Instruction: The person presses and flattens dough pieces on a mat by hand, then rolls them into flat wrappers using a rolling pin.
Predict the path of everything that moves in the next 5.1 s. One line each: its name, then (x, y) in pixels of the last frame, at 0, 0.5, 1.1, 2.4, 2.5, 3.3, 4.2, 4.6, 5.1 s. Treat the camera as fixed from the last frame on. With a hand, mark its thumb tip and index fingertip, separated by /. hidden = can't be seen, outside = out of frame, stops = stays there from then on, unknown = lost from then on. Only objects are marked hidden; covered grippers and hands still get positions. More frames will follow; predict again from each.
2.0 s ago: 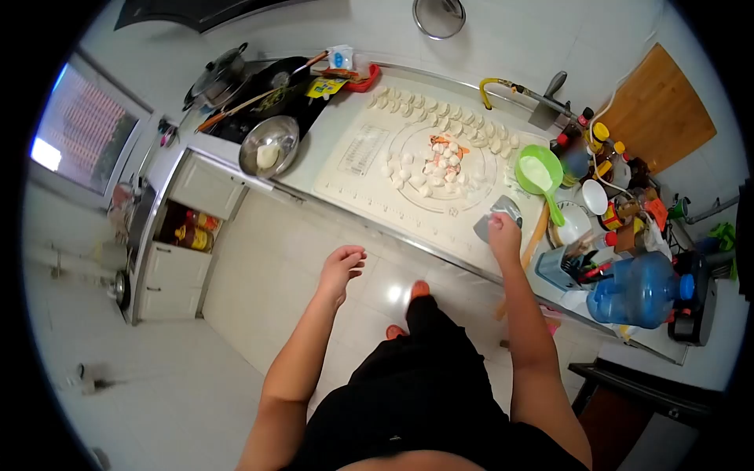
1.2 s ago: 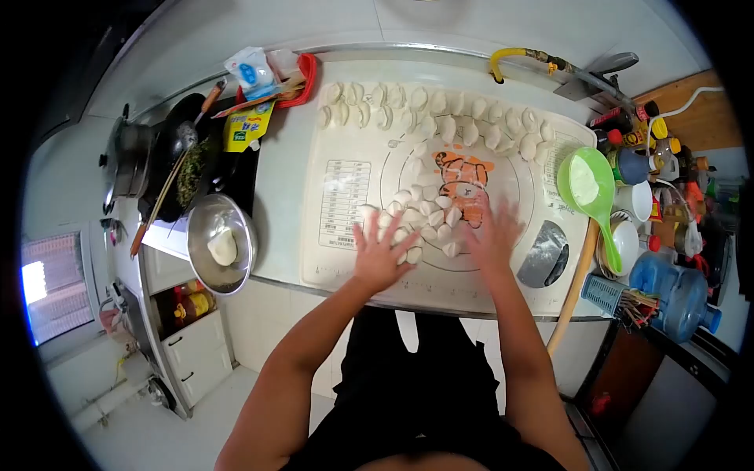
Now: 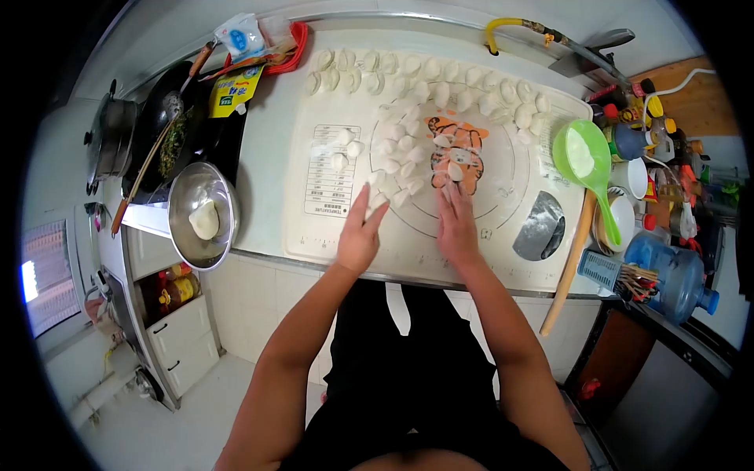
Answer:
small dough piece: hidden (356, 210) (388, 219) (378, 217) (380, 218) (370, 224) hidden hidden (413, 215)
small dough piece: hidden hidden (442, 213) (461, 208) (462, 208) (473, 216) hidden hidden (513, 194)
small dough piece: (455, 172) (455, 172) (455, 172) (455, 172) (455, 172) (455, 172) (455, 172) (455, 172) (462, 202)
left hand: (376, 222)/(385, 205) (361, 217)/(350, 202) (390, 221)/(389, 210) (386, 220)/(376, 204) (385, 221)/(377, 206) (375, 230)/(372, 213) (358, 209)/(337, 184) (418, 219)/(409, 185) (384, 221)/(388, 202)
right hand: (448, 213)/(448, 188) (454, 217)/(455, 201) (439, 215)/(441, 204) (459, 212)/(463, 200) (461, 212)/(462, 203) (463, 224)/(472, 211) (460, 208)/(480, 176) (480, 179)/(489, 151) (458, 210)/(460, 197)

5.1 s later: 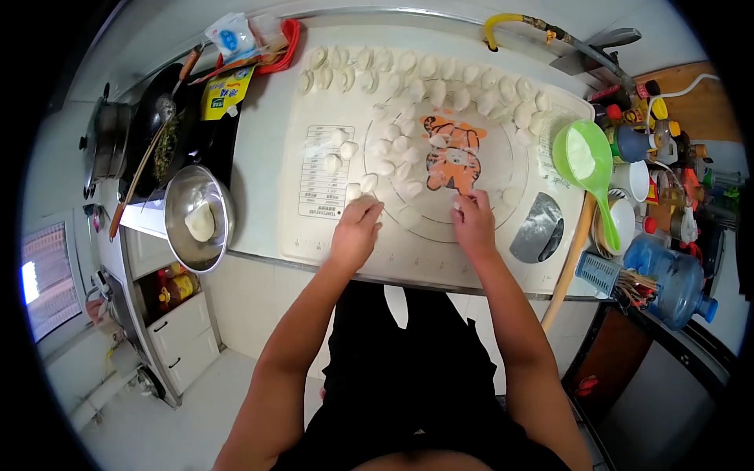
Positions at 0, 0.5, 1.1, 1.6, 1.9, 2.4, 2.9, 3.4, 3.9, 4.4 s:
small dough piece: (458, 204) (456, 198) (457, 202) (457, 202) (460, 221) hidden hidden hidden hidden hidden
small dough piece: hidden hidden hidden hidden hidden hidden hidden hidden (392, 188) (385, 210)
small dough piece: (413, 188) (413, 188) (413, 188) (413, 188) (413, 188) (413, 188) (413, 188) (427, 190) (439, 191) (428, 195)
left hand: (378, 224)/(382, 204) (380, 218)/(378, 208) (386, 218)/(374, 194) (388, 223)/(380, 206) (379, 228)/(374, 208) (378, 200)/(359, 170) (444, 229)/(450, 202) (375, 201)/(381, 180) (389, 179)/(388, 175) (381, 221)/(391, 204)
right hand: (454, 212)/(456, 199) (460, 197)/(462, 192) (455, 211)/(458, 190) (455, 210)/(459, 195) (456, 220)/(460, 203) (443, 197)/(458, 166) (467, 221)/(469, 194) (422, 198)/(426, 181) (443, 195)/(441, 177) (427, 202)/(428, 187)

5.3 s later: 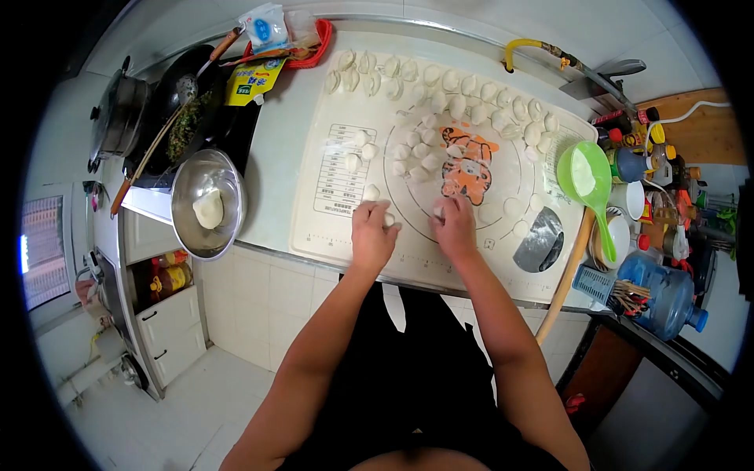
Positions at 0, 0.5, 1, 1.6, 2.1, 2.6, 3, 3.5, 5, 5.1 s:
small dough piece: (438, 212) (445, 217) (451, 222) hidden hidden hidden hidden hidden hidden hidden
small dough piece: hidden hidden hidden (400, 185) (378, 196) (385, 200) (389, 203) hidden hidden hidden
small dough piece: hidden hidden hidden (410, 180) (420, 203) (420, 204) (423, 205) hidden hidden hidden
small dough piece: hidden hidden (360, 173) (360, 173) (360, 173) (360, 173) (360, 173) (360, 173) (381, 195) (380, 194)
small dough piece: hidden hidden hidden hidden (427, 163) (427, 163) (427, 163) (427, 163) (431, 180) (431, 182)
left hand: (396, 226)/(391, 213) (418, 202)/(409, 172) (347, 200)/(350, 192) (396, 190)/(400, 178) (371, 189)/(373, 182) (389, 205)/(385, 184) (393, 211)/(389, 196) (403, 224)/(406, 207) (386, 199)/(373, 182) (386, 199)/(374, 182)
right hand: (435, 218)/(439, 209) (425, 206)/(441, 169) (385, 239)/(380, 218) (412, 187)/(414, 176) (432, 204)/(431, 192) (417, 212)/(424, 200) (420, 213)/(423, 198) (429, 214)/(437, 189) (429, 191)/(431, 175) (431, 193)/(433, 177)

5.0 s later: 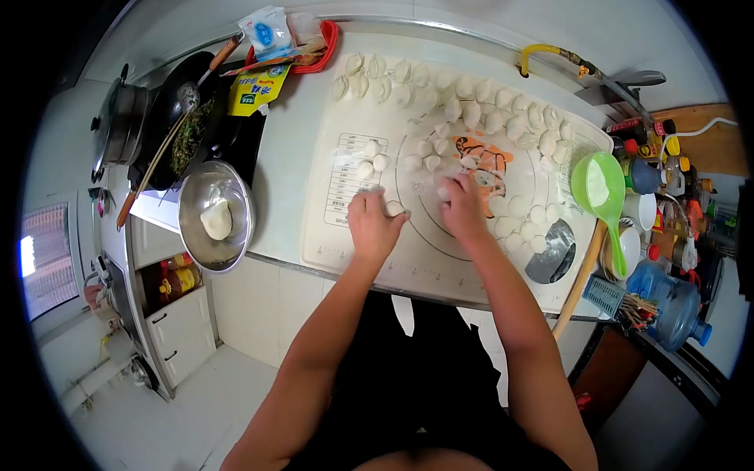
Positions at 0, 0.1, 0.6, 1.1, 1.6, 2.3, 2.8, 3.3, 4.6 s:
small dough piece: (394, 208) (392, 207) (409, 209) (402, 210) (402, 215) (398, 211) (401, 214) hidden hidden
small dough piece: (444, 192) (444, 194) (452, 196) (441, 196) (456, 200) (459, 203) hidden hidden hidden
left hand: (398, 212)/(386, 195) (398, 212)/(386, 194) (410, 215)/(412, 201) (405, 215)/(403, 203) (405, 217)/(404, 204) (404, 219)/(397, 201) (408, 216)/(405, 200) (416, 191)/(399, 162) (416, 181)/(416, 158)
right hand: (442, 203)/(444, 187) (444, 204)/(447, 189) (449, 205)/(454, 189) (440, 202)/(443, 191) (452, 209)/(456, 188) (455, 207)/(460, 199) (451, 215)/(458, 196) (444, 197)/(460, 166) (465, 218)/(469, 195)

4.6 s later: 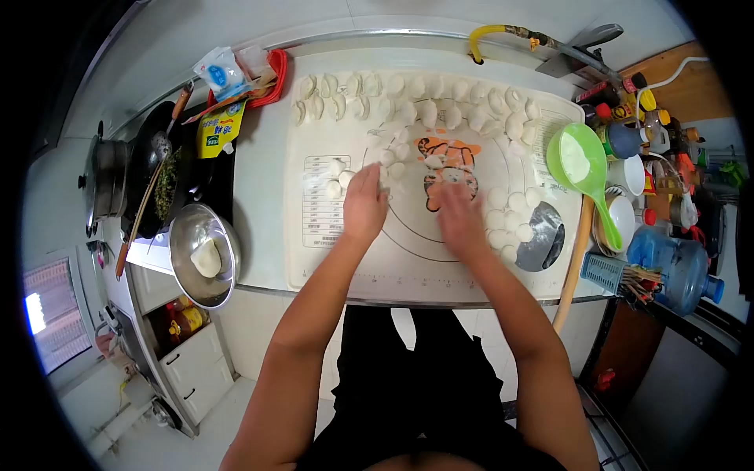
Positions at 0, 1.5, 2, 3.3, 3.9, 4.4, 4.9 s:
small dough piece: hidden hidden hidden hidden (392, 194) (414, 190) (406, 187)
left hand: (383, 192)/(378, 170) (379, 222)/(371, 203) (377, 237)/(377, 220) (378, 171)/(381, 149) (370, 214)/(370, 197) (366, 221)/(361, 202) (370, 213)/(355, 196)
right hand: (440, 220)/(438, 197) (423, 208)/(423, 195) (433, 219)/(430, 206) (430, 209)/(426, 192) (396, 197)/(395, 185) (413, 198)/(413, 186) (400, 198)/(405, 183)

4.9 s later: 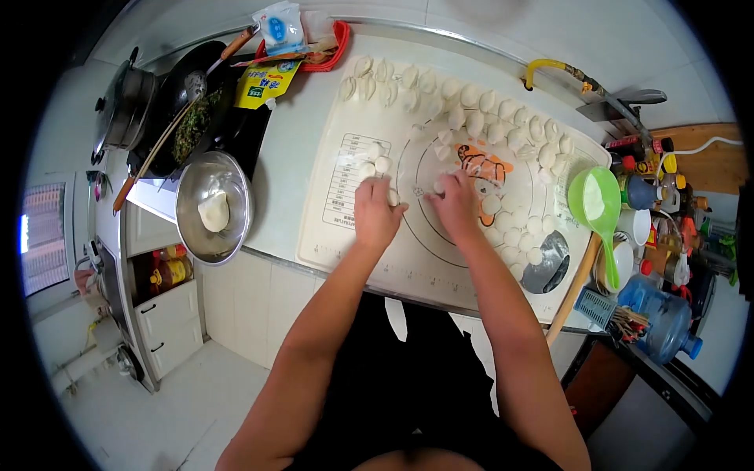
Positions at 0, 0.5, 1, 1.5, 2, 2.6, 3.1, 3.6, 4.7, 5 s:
small dough piece: (394, 197) (394, 201) (383, 197) (384, 199) (387, 212) (391, 228) hidden hidden hidden hidden
small dough piece: (439, 186) (433, 186) (419, 194) (421, 194) hidden hidden hidden hidden hidden hidden
small dough piece: hidden hidden hidden (442, 151) (442, 151) (442, 151) (442, 151) (461, 162) (437, 180) (438, 184)
left hand: (399, 203)/(390, 182) (402, 204)/(395, 188) (376, 198)/(378, 188) (390, 206)/(390, 185) (416, 210)/(417, 187) (346, 207)/(352, 204) (389, 171)/(395, 158) (415, 175)/(417, 162) (413, 189)/(410, 169) (418, 189)/(417, 172)
right hand: (432, 195)/(440, 182) (429, 197)/(433, 181) (419, 201)/(419, 187) (419, 201)/(422, 187) (437, 208)/(452, 180) (409, 226)/(410, 209) (453, 175)/(459, 156) (462, 171)/(465, 163) (431, 191)/(439, 173) (435, 193)/(440, 176)

